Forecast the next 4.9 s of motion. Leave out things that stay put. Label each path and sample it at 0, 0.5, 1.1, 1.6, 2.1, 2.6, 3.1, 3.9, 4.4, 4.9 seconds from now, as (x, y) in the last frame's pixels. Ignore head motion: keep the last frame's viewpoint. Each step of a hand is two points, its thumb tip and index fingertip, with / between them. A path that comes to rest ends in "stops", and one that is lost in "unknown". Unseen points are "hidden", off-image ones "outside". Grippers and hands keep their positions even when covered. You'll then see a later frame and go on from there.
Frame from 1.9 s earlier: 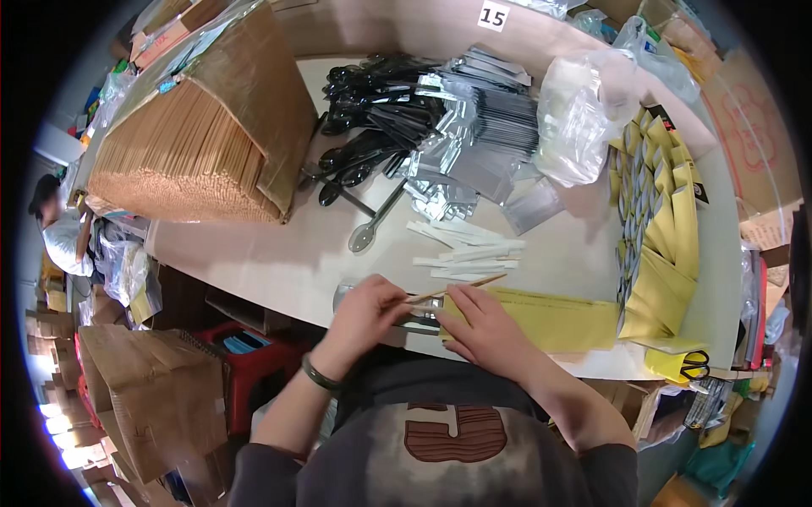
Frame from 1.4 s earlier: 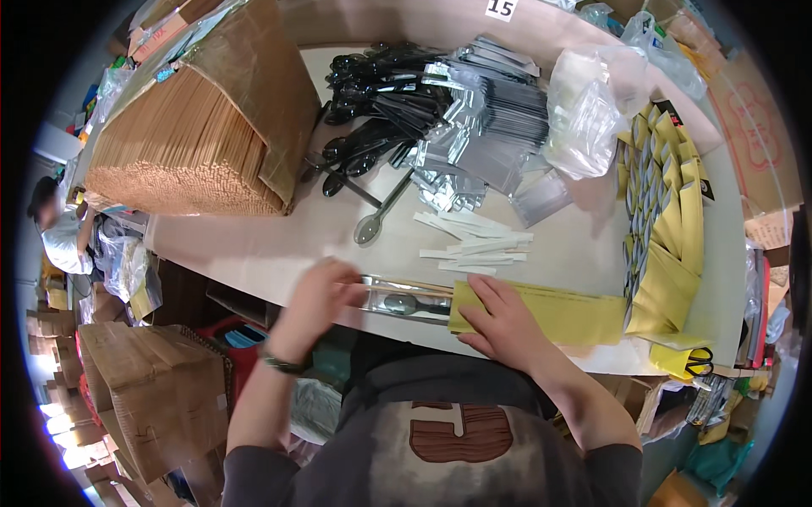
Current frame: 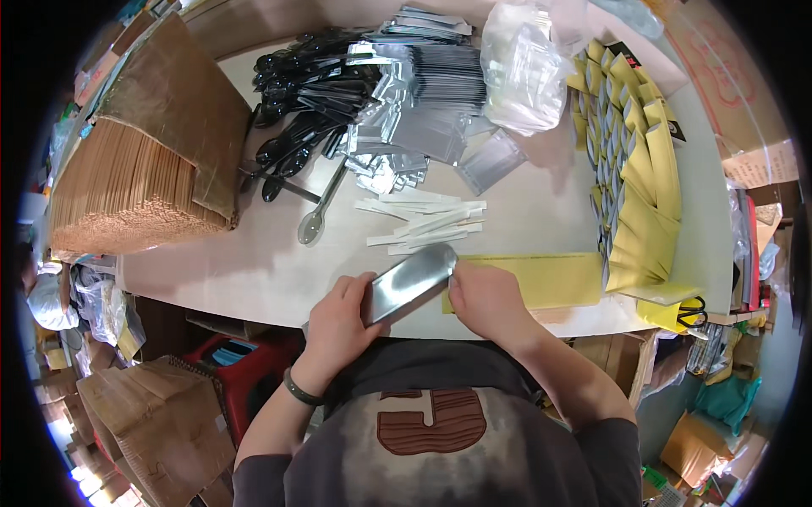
metal scoop tray: (396, 289) (367, 303) (367, 303) (367, 303) (367, 303) (367, 303) (367, 303) (367, 284) (369, 258) (401, 271)
yellow paper sleeve: (525, 283) (497, 286) (497, 286) (497, 286) (497, 286) (514, 289) (518, 296) (489, 300) (652, 225) (652, 225)
black plastic spoon: (324, 203) (324, 203) (322, 199) (330, 253) (367, 303) (368, 303) (368, 303) (384, 289) hidden hidden
pair of wooden chopsticks: hidden hidden hidden hidden hidden hidden (143, 160) (386, 269) hidden hidden
white wrapped toothpick: hidden (431, 227) (429, 152) (422, 138) hidden hidden hidden hidden hidden hidden
silver foil sachet: hidden hidden (435, 137) (435, 137) (374, 308) (370, 300) (370, 300) hidden hidden hidden
left hand: (377, 321)/(371, 278) (335, 295)/(323, 263) (318, 227)/(316, 214) (319, 272)/(319, 262) (350, 307)/(348, 300) (164, 152)/(159, 153) (125, 167)/(125, 159) (375, 282)/(357, 256) (354, 308)/(330, 286) (376, 315)/(362, 276)
right hand: (449, 285)/(464, 292) (448, 233)/(449, 224) (445, 161)/(441, 151) (438, 149)/(444, 146) (423, 316)/(406, 294) (427, 319)/(409, 298) (442, 319)/(419, 298) (426, 320)/(422, 288) (562, 215)/(572, 205) (445, 293)/(466, 292)

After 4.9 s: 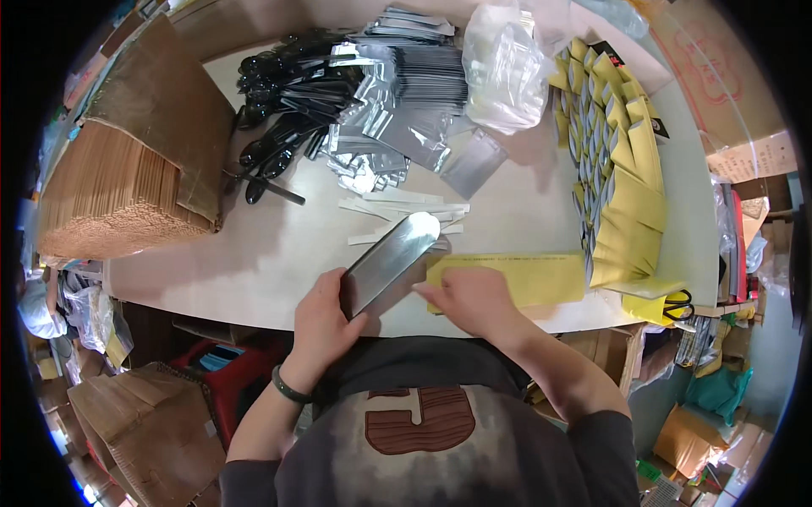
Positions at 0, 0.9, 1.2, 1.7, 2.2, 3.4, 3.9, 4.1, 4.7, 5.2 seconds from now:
metal scoop tray: (383, 266) (333, 306) (333, 306) (333, 306) (333, 306) (333, 306) (333, 306) (333, 306) (387, 282) (379, 278)
yellow paper sleeve: (514, 280) (476, 285) (476, 285) (476, 285) (476, 285) (492, 284) (476, 289) (477, 285) (631, 208) (631, 208)
black plastic spoon: (273, 189) (273, 189) (288, 191) (294, 218) (270, 255) (359, 299) (359, 299) hidden hidden hidden
pair of wooden chopsticks: hidden hidden hidden hidden hidden (99, 174) (362, 283) hidden hidden hidden
white wrapped toothpick: hidden (403, 181) (405, 183) (392, 179) (380, 171) hidden hidden hidden hidden hidden
silver foil sachet: hidden hidden hidden (399, 158) (376, 163) (359, 286) hidden hidden hidden hidden
left hand: (360, 313)/(345, 274) (277, 261)/(273, 235) (276, 201)/(284, 188) (297, 231)/(302, 227) (268, 273)/(271, 260) (96, 233)/(97, 218) (340, 289)/(326, 282) (382, 297)/(365, 264) (381, 332)/(370, 300) (360, 318)/(349, 275)
right hand: (428, 290)/(449, 288) (427, 205)/(425, 196) (434, 181)/(436, 169) (403, 187)/(410, 184) (398, 182)/(398, 169) (424, 315)/(397, 298) (405, 320)/(376, 303) (410, 310)/(398, 272) (525, 264)/(531, 235) (422, 282)/(437, 286)

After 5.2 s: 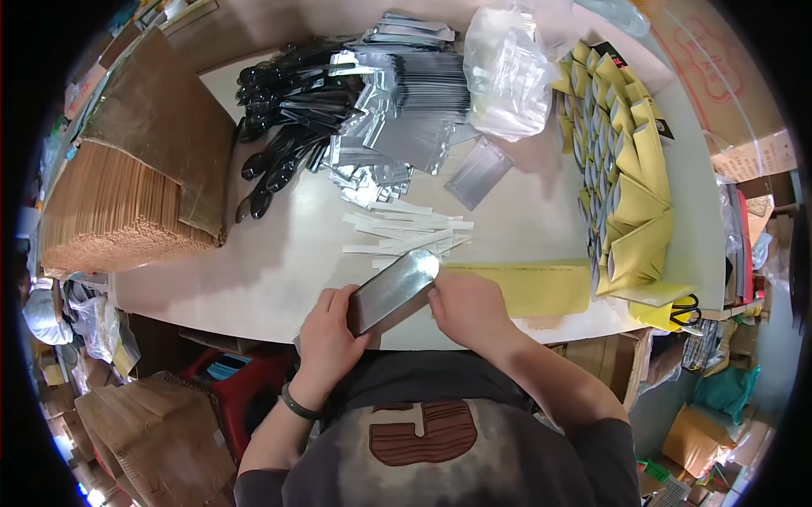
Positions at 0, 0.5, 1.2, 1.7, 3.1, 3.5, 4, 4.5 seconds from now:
metal scoop tray: (384, 297) (363, 324) (298, 353) (298, 353) (298, 353) (354, 311) (389, 288) (402, 283)
yellow paper sleeve: (520, 289) (515, 290) (489, 299) (489, 299) (508, 296) (492, 301) (570, 247) (644, 224)
black plastic spoon: hidden hidden (253, 175) (266, 212) (385, 306) (374, 304) hidden hidden
pair of wooden chopsticks: hidden hidden hidden hidden (317, 294) (375, 281) hidden hidden
silver foil sachet: (478, 174) (478, 174) (484, 178) (331, 308) (369, 296) (363, 296) hidden hidden
left hand: (367, 330)/(355, 288) (370, 342)/(370, 290) (294, 182)/(288, 161) (264, 218)/(264, 212) (272, 311)/(276, 304) (343, 292)/(324, 275) (346, 295)/(335, 273) (381, 330)/(368, 299)
right hand: (430, 294)/(444, 297) (420, 307)/(433, 304) (501, 193)/(501, 189) (355, 312)/(345, 299) (430, 329)/(407, 313) (416, 329)/(401, 299) (473, 272)/(483, 267) (442, 305)/(458, 301)

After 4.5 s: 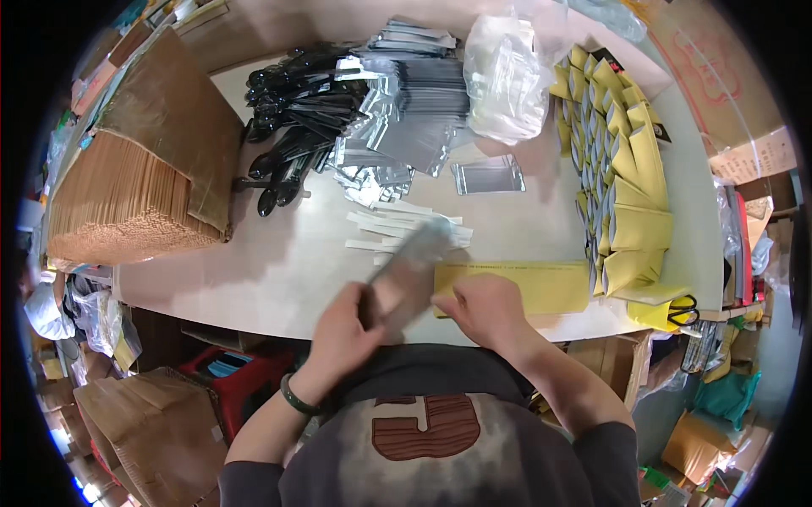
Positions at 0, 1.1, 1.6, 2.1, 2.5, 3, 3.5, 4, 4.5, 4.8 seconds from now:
metal scoop tray: (403, 279) (366, 300) stops
yellow paper sleeve: (520, 288) (474, 293) (474, 293) (474, 293) (474, 293) (474, 293) (486, 289) (486, 295) (492, 295) (483, 299)
black plastic spoon: hidden (304, 180) (273, 240) (334, 261) (393, 220) (305, 269) (360, 314) (371, 311) stops
pair of wooden chopsticks: hidden hidden hidden hidden hidden hidden hidden hidden (348, 301) (379, 297)
white wrapped toothpick: hidden (451, 185) (407, 223) (348, 276) (397, 272) (352, 304) hidden hidden hidden hidden
silver foil sachet: hidden hidden (460, 163) (358, 308) (397, 298) (343, 297) (373, 296) (371, 292) (371, 292) hidden
left hand: (382, 326)/(370, 295) (307, 199)/(300, 184) (272, 263)/(270, 251) (329, 283)/(324, 269) (370, 251)/(373, 224) (296, 287)/(297, 268) (326, 304)/(331, 289) (137, 160)/(139, 156) (276, 308)/(277, 306) (346, 299)/(338, 284)
right hand: (442, 303)/(458, 299) (470, 204)/(469, 201) (456, 207)/(451, 200) (361, 286)/(361, 282) (394, 258)/(394, 257) (380, 304)/(383, 280) (411, 329)/(385, 305) (405, 324)/(378, 307) (424, 329)/(397, 312) (413, 326)/(398, 310)

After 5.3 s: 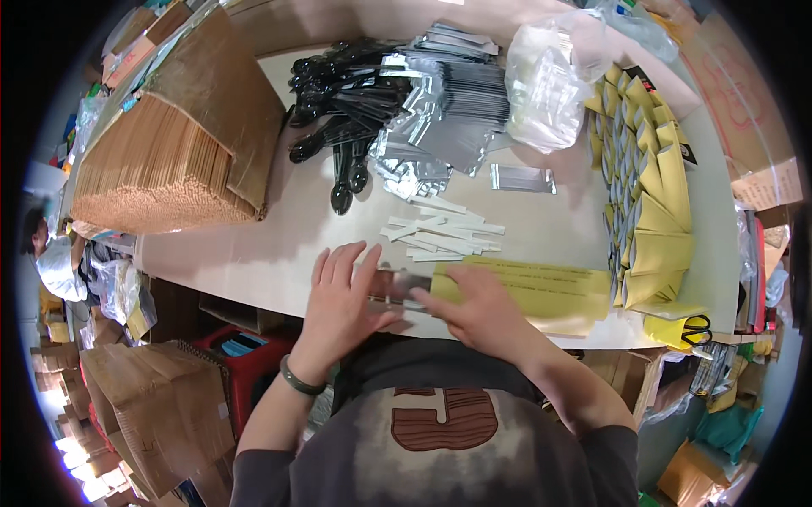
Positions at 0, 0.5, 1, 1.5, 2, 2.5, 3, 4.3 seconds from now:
metal scoop tray: (400, 286) (468, 286) (412, 280) (369, 295) stops
yellow paper sleeve: (523, 298) (666, 214) (666, 214) (666, 214) hidden hidden hidden hidden
yellow paper sleeve: hidden (511, 298) (543, 288) (513, 287) (513, 287) (513, 287) (523, 287) (510, 299)
black plastic spoon: hidden hidden hidden hidden (343, 166) (342, 240) (384, 293) hidden
white wrapped toothpick: hidden hidden hidden (433, 215) (524, 200) (369, 300) hidden hidden
silver foil sachet: (523, 179) (523, 179) (523, 179) (523, 179) (523, 181) (371, 298) (392, 290) hidden
left hand: (396, 304)/(386, 252) (431, 350)/(444, 300) (383, 321)/(374, 276) (347, 252)/(334, 226) (339, 181)/(335, 171) (323, 258)/(321, 247) (250, 194)/(242, 186) (421, 305)/(410, 269)
right hand: (444, 321)/(435, 300) (528, 303)/(527, 271) (463, 280)/(475, 282) (439, 232)/(447, 228) (529, 210)/(538, 210) (392, 300)/(392, 280) (429, 317)/(409, 301) (432, 316)/(427, 284)

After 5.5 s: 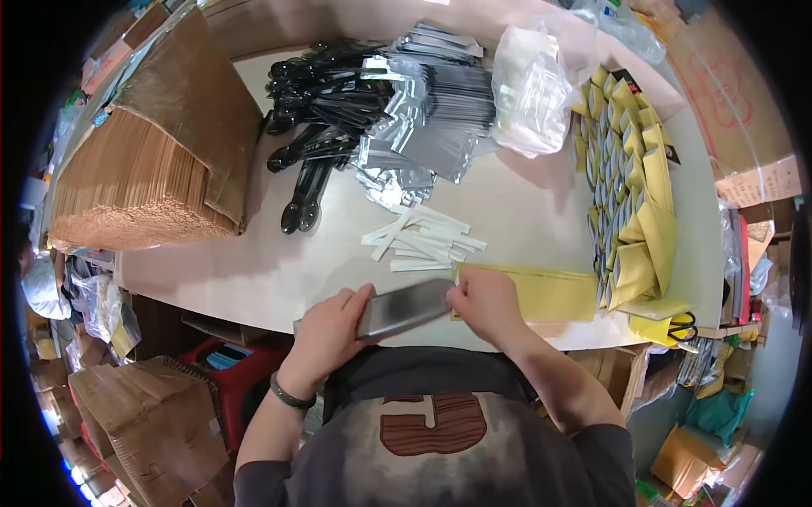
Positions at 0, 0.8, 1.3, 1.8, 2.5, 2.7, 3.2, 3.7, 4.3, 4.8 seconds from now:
metal scoop tray: (391, 313) (369, 316) (369, 316) (369, 316) (369, 316) (369, 316) (369, 316) (369, 316) (382, 313) (387, 321)
yellow paper sleeve: (529, 294) (497, 305) (497, 305) (497, 305) (497, 305) (497, 305) (507, 302) (515, 291) (500, 302) (492, 307)
black plastic spoon: hidden hidden (305, 173) (300, 190) (328, 287) (355, 321) (372, 327) (372, 327) (372, 327) (393, 333)
pair of wooden chopsticks: hidden hidden hidden hidden hidden hidden (144, 145) (112, 185) (390, 310) (392, 317)
white wrapped toothpick: hidden (414, 159) (418, 170) (427, 173) (347, 328) (355, 326) (381, 319) (381, 319) hidden hidden
silver foil sachet: hidden hidden (437, 150) (429, 162) (366, 308) (382, 309) (382, 309) (382, 309) hidden hidden
left hand: (376, 333)/(371, 290) (302, 170)/(309, 158) (310, 185)/(304, 189) (307, 200)/(305, 194) (318, 293)/(316, 289) (346, 319)/(345, 314) (149, 155)/(140, 152) (127, 255)/(139, 255) (373, 323)/(357, 311) (390, 326)/(377, 312)
right hand: (447, 293)/(460, 297) (443, 179)/(442, 174) (446, 175)/(446, 170) (449, 177)/(452, 169) (389, 308)/(386, 289) (418, 325)/(405, 303) (423, 329)/(402, 320) (439, 329)/(421, 309) (434, 332)/(412, 322) (424, 342)/(416, 323)

